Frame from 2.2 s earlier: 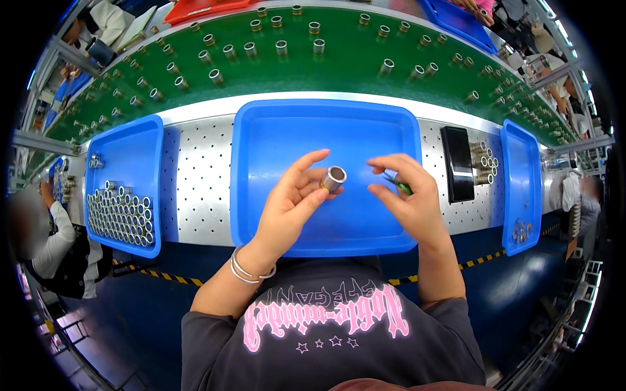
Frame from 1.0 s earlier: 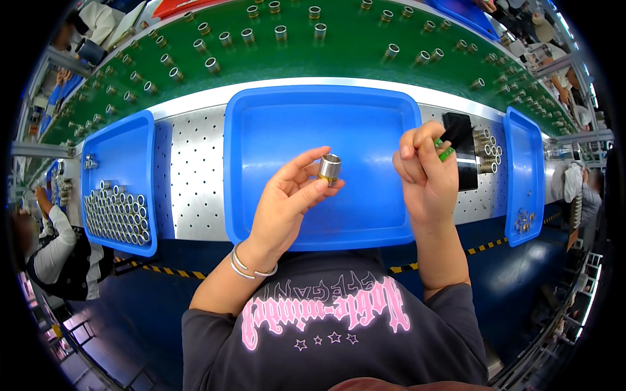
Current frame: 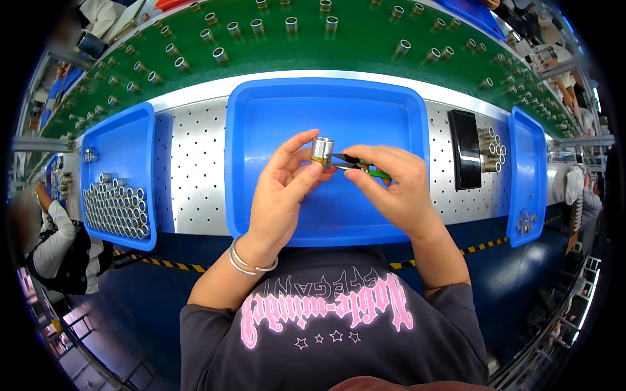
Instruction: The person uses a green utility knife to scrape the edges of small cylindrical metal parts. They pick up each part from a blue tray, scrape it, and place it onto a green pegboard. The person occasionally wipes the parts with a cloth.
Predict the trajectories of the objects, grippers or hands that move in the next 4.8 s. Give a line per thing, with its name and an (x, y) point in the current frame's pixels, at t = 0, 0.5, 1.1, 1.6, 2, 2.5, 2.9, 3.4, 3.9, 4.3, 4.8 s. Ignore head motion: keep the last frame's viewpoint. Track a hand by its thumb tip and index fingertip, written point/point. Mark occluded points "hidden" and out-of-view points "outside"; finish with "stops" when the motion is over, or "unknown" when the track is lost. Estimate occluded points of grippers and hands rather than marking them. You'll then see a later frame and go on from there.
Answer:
green-handled snips: (362, 166) (361, 170) (362, 171) (386, 161) (379, 169) (402, 153) (367, 171) (370, 173) (402, 127) (409, 46) (339, 98)
small cylindrical metal part: (322, 151) (326, 156) (329, 153) (337, 152) (336, 155) (337, 154) (334, 152) (340, 152) (365, 128) (398, 48) (388, 39)
small cylindrical metal part: (220, 55) (220, 55) (220, 55) (220, 55) (220, 55) (220, 55) (220, 55) (220, 55) (220, 55) (249, 49) (272, 62)
left hand: (320, 166)/(316, 133) (326, 172)/(320, 138) (326, 166)/(325, 139) (325, 161)/(330, 138) (337, 175)/(337, 141) (336, 172)/(336, 139) (338, 175)/(329, 136) (342, 178)/(333, 139) (340, 198)/(349, 153) (256, 62)/(250, 52) (280, 72)/(276, 58)
right hand: (350, 171)/(352, 156) (350, 174)/(352, 162) (350, 175)/(350, 161) (361, 156)/(365, 150) (367, 167)/(364, 154) (380, 161)/(386, 138) (358, 177)/(361, 165) (360, 175)/(362, 166) (377, 130)/(373, 128) (400, 48)/(401, 48) (330, 101)/(321, 81)

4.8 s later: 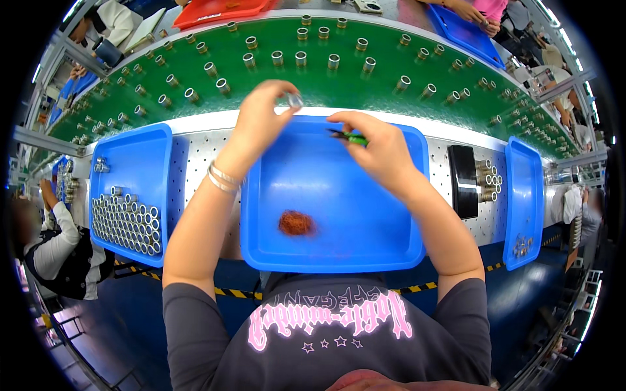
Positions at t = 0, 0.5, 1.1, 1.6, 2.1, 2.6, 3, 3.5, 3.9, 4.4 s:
green-handled snips: (352, 138) (390, 183) (355, 203) (348, 220) (378, 217) (390, 220) (380, 206) (386, 202) (371, 200) (392, 152)
small cylindrical metal part: (294, 101) (347, 186) (328, 213) (325, 216) (314, 200) (307, 189) (342, 223) (325, 205) (317, 202) (319, 207)
left hand: (297, 107)/(293, 93) (333, 197)/(334, 173) (333, 215)/(334, 176) (324, 213)/(331, 176) (324, 206)/(324, 173) (313, 194)/(316, 165) (338, 225)/(342, 181) (325, 212)/(333, 181) (322, 209)/(330, 179) (329, 218)/(333, 180)
right hand: (344, 139)/(337, 121) (367, 184)/(364, 174) (341, 204)/(340, 192) (345, 216)/(336, 202) (351, 216)/(353, 216) (365, 222)/(365, 217) (358, 213)/(352, 196) (359, 204)/(360, 206) (345, 202)/(344, 204) (370, 153)/(367, 159)

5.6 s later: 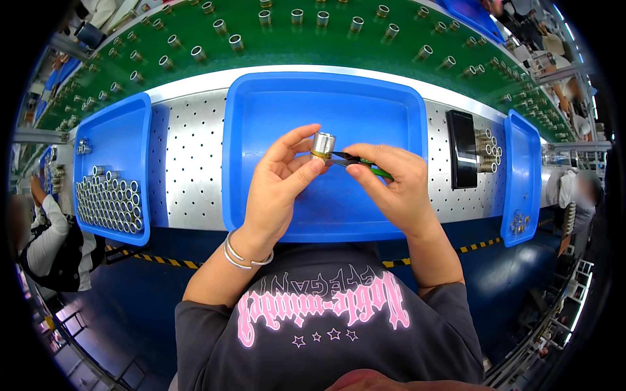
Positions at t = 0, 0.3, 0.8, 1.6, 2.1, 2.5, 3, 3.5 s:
green-handled snips: (363, 164) (364, 166) (366, 164) (381, 162) (372, 169) (395, 162) (364, 165) (365, 166)
small cylindrical metal part: (323, 146) (325, 150) (327, 148) (330, 151) (328, 157) (333, 160) (326, 148) hidden
left hand: (323, 162)/(317, 126) (327, 168)/(320, 131) (325, 163)/(322, 130) (321, 158)/(327, 132) (329, 172)/(332, 138) (332, 173)/(336, 139) (331, 167)/(323, 127) unknown
right hand: (349, 169)/(353, 153) (350, 170)/(352, 158) (352, 169)/(354, 155) (357, 165)/(358, 150) (359, 171)/(355, 154) (372, 161)/(375, 141) (351, 168)/(356, 158) (352, 168)/(355, 160)

